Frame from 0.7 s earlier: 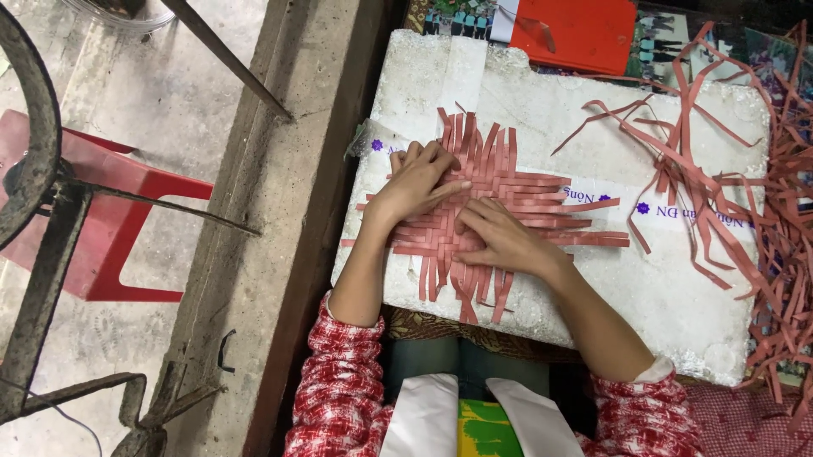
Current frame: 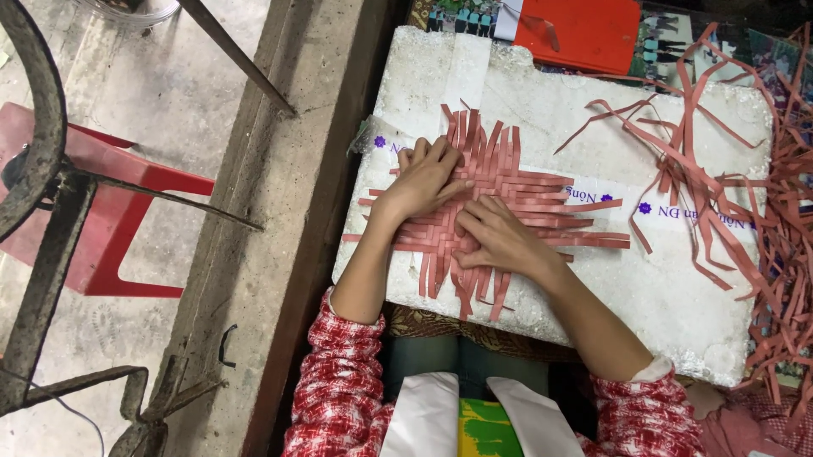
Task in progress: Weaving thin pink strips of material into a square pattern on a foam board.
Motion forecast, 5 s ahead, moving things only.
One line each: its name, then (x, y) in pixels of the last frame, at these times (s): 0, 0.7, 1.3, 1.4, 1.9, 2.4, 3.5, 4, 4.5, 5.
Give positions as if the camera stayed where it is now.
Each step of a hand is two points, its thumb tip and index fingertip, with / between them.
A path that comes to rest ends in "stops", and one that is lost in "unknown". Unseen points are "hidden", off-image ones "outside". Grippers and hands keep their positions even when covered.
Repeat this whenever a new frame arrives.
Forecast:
left hand: (476, 184)/(457, 167) (421, 233)/(451, 176) (417, 236)/(454, 176) (417, 234)/(453, 177) (426, 226)/(451, 176) (424, 199)/(446, 167) (421, 207)/(444, 171) (421, 220)/(443, 173) (425, 218)/(444, 173) (432, 212)/(444, 172)
right hand: (460, 260)/(466, 237) (455, 243)/(463, 226) (452, 239)/(465, 225) (452, 240)/(464, 226) (456, 243)/(464, 225) (459, 206)/(462, 203) (453, 211)/(464, 209) (448, 210)/(463, 208) (449, 226)/(463, 211) (443, 227)/(461, 212)

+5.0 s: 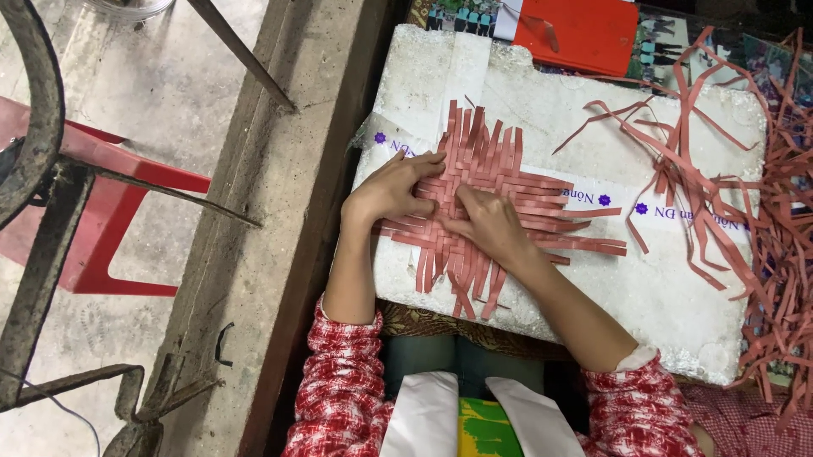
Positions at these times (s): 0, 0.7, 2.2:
left hand: (432, 211)/(444, 171) (431, 216)/(444, 171) (423, 232)/(443, 172)
right hand: (443, 227)/(460, 211) (441, 229)/(462, 210) (457, 251)/(463, 222)

